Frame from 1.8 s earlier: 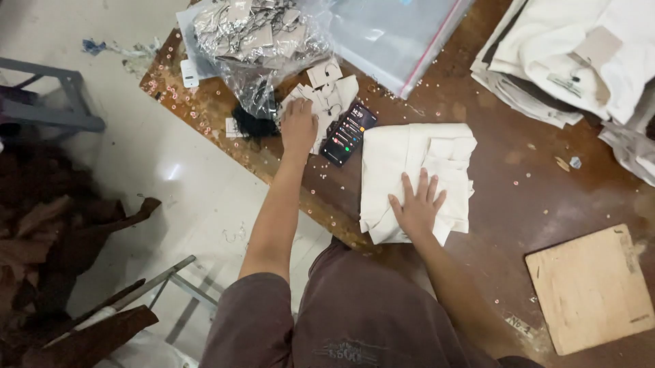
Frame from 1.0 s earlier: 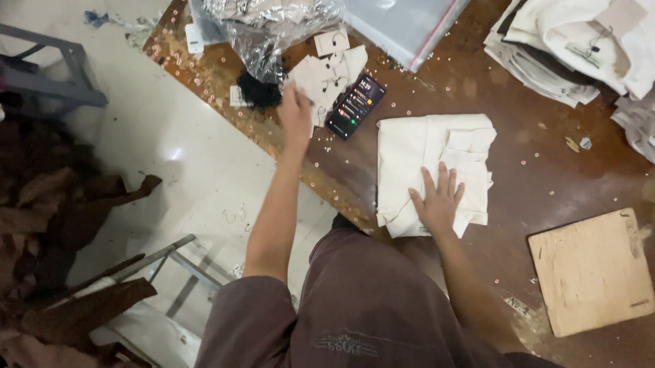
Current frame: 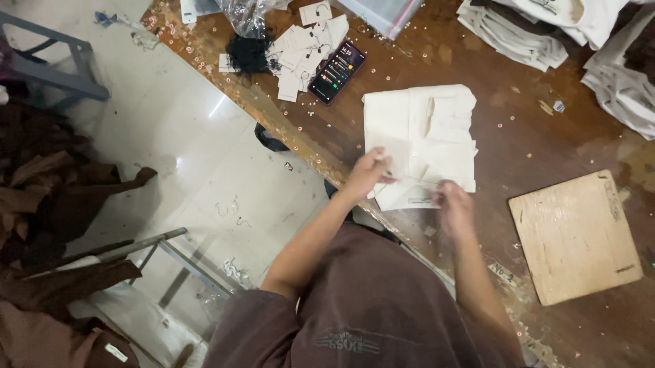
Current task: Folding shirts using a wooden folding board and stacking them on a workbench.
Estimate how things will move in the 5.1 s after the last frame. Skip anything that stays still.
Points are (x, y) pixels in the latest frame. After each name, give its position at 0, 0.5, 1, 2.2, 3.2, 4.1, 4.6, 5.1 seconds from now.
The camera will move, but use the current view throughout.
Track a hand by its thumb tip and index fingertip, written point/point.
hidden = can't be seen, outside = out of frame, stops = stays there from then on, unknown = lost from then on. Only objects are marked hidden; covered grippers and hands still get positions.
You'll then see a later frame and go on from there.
beige paper hang tag: (389, 155) (468, 220) (447, 224) (423, 229) (419, 227) (407, 222) (405, 226) (435, 178)
left hand: (386, 158)/(384, 149) (412, 195)/(416, 194) (425, 203)/(425, 202) (430, 210)/(446, 196) (427, 207)/(439, 193) (401, 203)/(410, 186) (405, 197)/(404, 189) (401, 188)/(373, 178)
right hand: (446, 186)/(443, 190) (429, 203)/(432, 197) (424, 200)/(426, 203) (433, 208)/(429, 208) (429, 205)/(427, 208) (421, 220)/(423, 221) (412, 226)/(415, 220) (460, 145)/(482, 139)

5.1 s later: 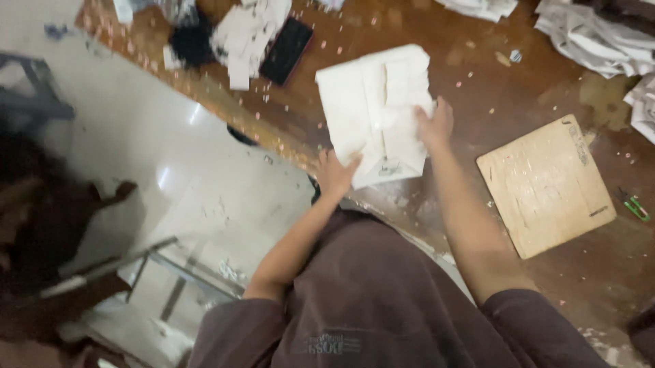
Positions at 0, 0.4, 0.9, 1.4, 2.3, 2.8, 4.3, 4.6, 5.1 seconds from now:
white folded shirt: (376, 114) (439, 151) outside outside hidden hidden hidden hidden hidden
brown long-sleeved shirt: (8, 360) (8, 360) (8, 360) (8, 360) (8, 360) (8, 360) outside outside (365, 327)
left hand: (361, 158)/(335, 152) (426, 170)/(405, 146) outside outside (356, 355)/(341, 339) outside outside outside outside/(370, 364)
right hand: (418, 107)/(440, 98) (470, 155)/(480, 156) outside outside (362, 346)/(347, 332) outside (88, 322)/(86, 313) (293, 287)/(298, 282) (450, 321)/(456, 315)

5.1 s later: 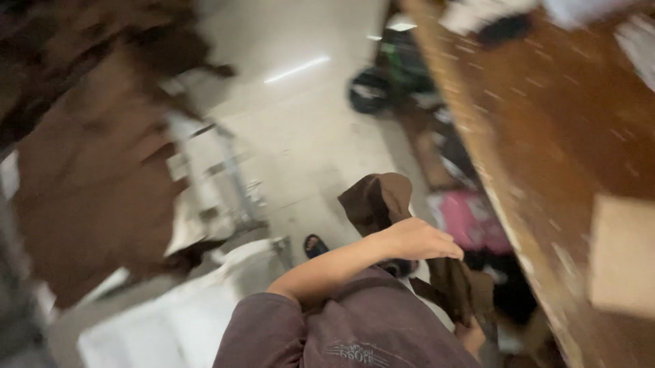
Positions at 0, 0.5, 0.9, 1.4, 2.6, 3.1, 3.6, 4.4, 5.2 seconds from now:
brown long-sleeved shirt: (425, 256) outside outside outside outside outside (653, 86) (653, 86) (618, 135)
wooden folding board: (624, 256) (624, 256) (624, 256) (624, 256) outside outside outside (527, 85) (514, 90)
left hand: (447, 252)/(459, 254) (576, 255)/(586, 258) (482, 110)/(479, 104) (594, 128)/(610, 122) (623, 179)/(638, 172) (611, 234)/(631, 228) (569, 94)/(578, 91) (490, 42)/(484, 34) (480, 89)/(484, 70)

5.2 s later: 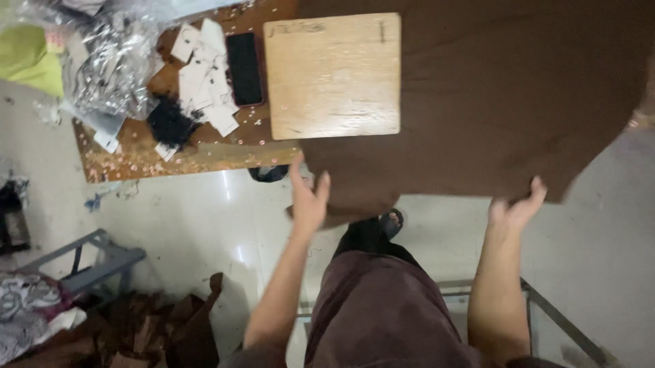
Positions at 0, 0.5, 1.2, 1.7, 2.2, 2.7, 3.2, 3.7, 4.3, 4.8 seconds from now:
brown long-sleeved shirt: (461, 107) (485, 19) outside outside outside outside outside outside outside outside
left hand: (324, 175)/(301, 154) (358, 125)/(355, 103) (369, 115)/(354, 114) (383, 83)/(372, 64) outside outside outside (342, 44)/(334, 46) (338, 67)/(333, 65) (347, 27)/(368, 46)
right hand: (537, 178)/(535, 160) (467, 132)/(477, 110) (363, 167)/(352, 133) outside/(600, 2) outside outside outside (575, 68)/(572, 50) outside outside

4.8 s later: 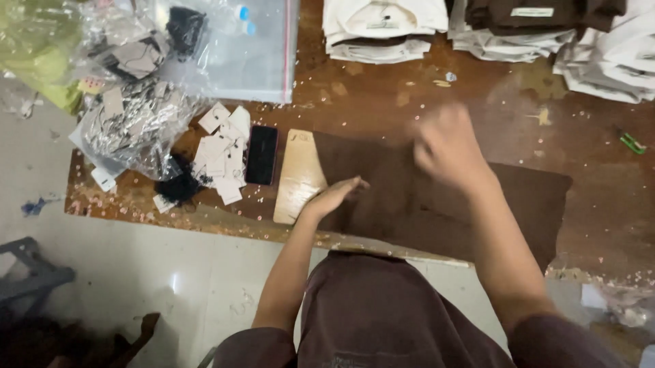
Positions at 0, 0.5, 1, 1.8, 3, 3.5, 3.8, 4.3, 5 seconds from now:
brown long-sleeved shirt: (430, 204) (434, 202) (432, 204) (438, 209) (432, 209) (398, 195) (374, 196) (355, 184) (379, 196)
wooden folding board: (300, 176) (300, 176) (300, 176) (300, 176) (300, 176) (300, 176) (300, 176) (300, 176) (440, 224)
left hand: (359, 175)/(369, 184) (347, 201)/(340, 185) (427, 214)/(417, 201) (529, 265)/(536, 249) (490, 269)/(473, 262) (488, 270)/(472, 273) (340, 236)/(334, 228) (302, 224)/(298, 227) (399, 268)/(398, 264)
right hand: (417, 146)/(420, 137) (363, 160)/(370, 141) (564, 212)/(579, 197) (536, 224)/(534, 200) (531, 231)/(514, 223) (470, 213)/(460, 211) (335, 187)/(328, 181) (345, 165)/(348, 145) (416, 196)/(401, 192)

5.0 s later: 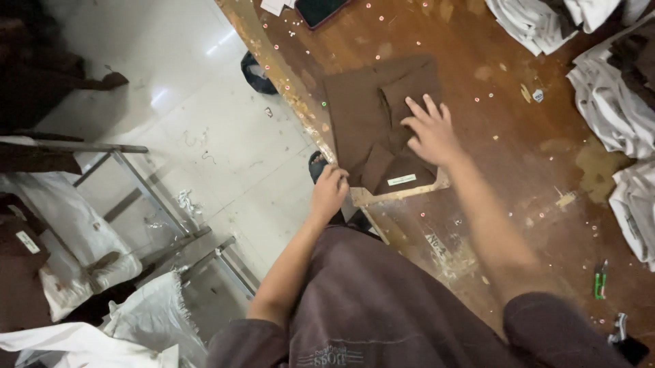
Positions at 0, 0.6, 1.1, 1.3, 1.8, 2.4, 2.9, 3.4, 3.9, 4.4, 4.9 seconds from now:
brown long-sleeved shirt: (384, 123) (391, 113) (393, 101) (391, 78) (370, 38) (372, 40) (372, 40) (369, 40) (365, 66) stops
wooden folding board: (404, 190) (424, 171) (514, 189) stops
beige paper hang tag: hidden hidden hidden hidden hidden outside (328, 42) (389, 118) (364, 153) (353, 147) (374, 143)
left hand: (343, 179)/(345, 176) (363, 166)/(352, 165) (356, 141)/(351, 142) (337, 100)/(329, 97) outside outside (332, 42)/(338, 42) (354, 105)/(358, 93) (358, 127)/(365, 116) (357, 120)/(367, 119) (361, 89)/(362, 95)
right hand: (413, 139)/(406, 125) (428, 177)/(428, 177) (520, 199)/(543, 203) (383, 93)/(411, 69) (331, 24)/(357, 1) (340, 27)/(358, 5) (356, 80)/(354, 89) (390, 112)/(391, 111) (365, 132)/(363, 131) (362, 132)/(362, 129) (356, 158)/(357, 149)

